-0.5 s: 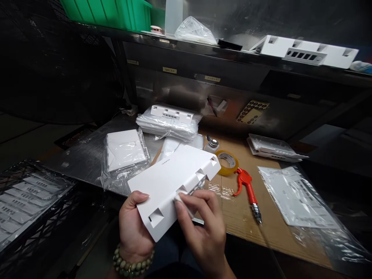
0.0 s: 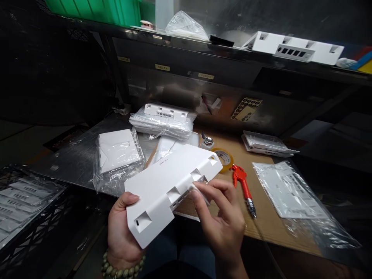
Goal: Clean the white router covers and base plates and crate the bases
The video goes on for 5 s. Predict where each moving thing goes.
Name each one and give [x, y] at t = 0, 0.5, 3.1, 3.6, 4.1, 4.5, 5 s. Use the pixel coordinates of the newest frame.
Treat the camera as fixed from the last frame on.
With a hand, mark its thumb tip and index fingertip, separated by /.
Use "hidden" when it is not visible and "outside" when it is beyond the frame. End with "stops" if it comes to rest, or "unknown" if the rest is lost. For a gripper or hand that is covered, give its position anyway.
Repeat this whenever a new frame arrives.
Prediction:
white router cover: [170, 188] [164, 188] hidden hidden [151, 189] stops
small white wiping cloth: [201, 190] [187, 202] [216, 135] [215, 138] [184, 185] [181, 187] [169, 206]
left hand: [141, 197]/[150, 175] [140, 201]/[142, 173] unknown
right hand: [196, 196]/[194, 186] [189, 196]/[185, 188] [216, 135]/[213, 135] [215, 138]/[214, 137] [180, 188]/[180, 180] [178, 189]/[173, 184] [176, 203]/[173, 197]

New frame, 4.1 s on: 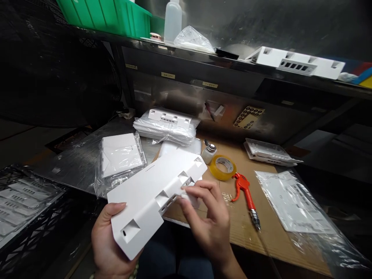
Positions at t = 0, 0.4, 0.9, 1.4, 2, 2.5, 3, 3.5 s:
white router cover: [155, 197] [152, 198] [154, 200] [153, 200] [158, 196] [174, 199] [195, 193] [203, 187]
small white wiping cloth: [189, 195] [186, 197] [174, 218] [214, 188] [243, 175] [239, 183] [247, 179] [276, 205]
left hand: [128, 206]/[135, 181] [129, 210]/[130, 184] [127, 209]/[133, 182] [128, 211]/[134, 185] [124, 226]/[120, 219] [155, 201]/[149, 191] [173, 208]/[178, 203] [153, 175]/[170, 172]
right hand: [185, 198]/[186, 190] [183, 198]/[179, 193] [181, 214]/[180, 208] [208, 189]/[210, 181] [245, 170]/[237, 168] [240, 183]/[238, 178] [250, 176]/[242, 180] [283, 205]/[268, 195]

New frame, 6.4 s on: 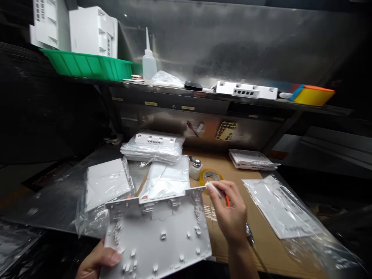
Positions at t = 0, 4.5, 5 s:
red air blow gun: [228, 201] [234, 200] [243, 201]
right hand: [211, 189]/[210, 185] [226, 201]/[226, 194] [239, 226]/[227, 221]

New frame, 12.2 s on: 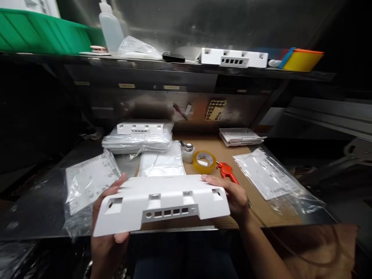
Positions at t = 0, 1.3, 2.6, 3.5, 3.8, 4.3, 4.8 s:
white router cover: [163, 203] [143, 202] [150, 199] [153, 204] [161, 206] [168, 204] [168, 196]
small white wiping cloth: hidden [216, 162] [180, 207] [212, 177] [215, 178] [216, 177] [228, 174]
left hand: [129, 228]/[118, 188] [108, 210]/[113, 192] [107, 210]/[111, 193] [57, 241]/[121, 191] [125, 209]/[128, 191] [123, 192]/[139, 188] [145, 208]/[148, 197]
right hand: [214, 192]/[208, 181] [210, 161]/[210, 162] [179, 213]/[177, 207] [212, 174]/[206, 175] [216, 176]/[210, 179] [217, 174]/[212, 176] [228, 169]/[226, 168]

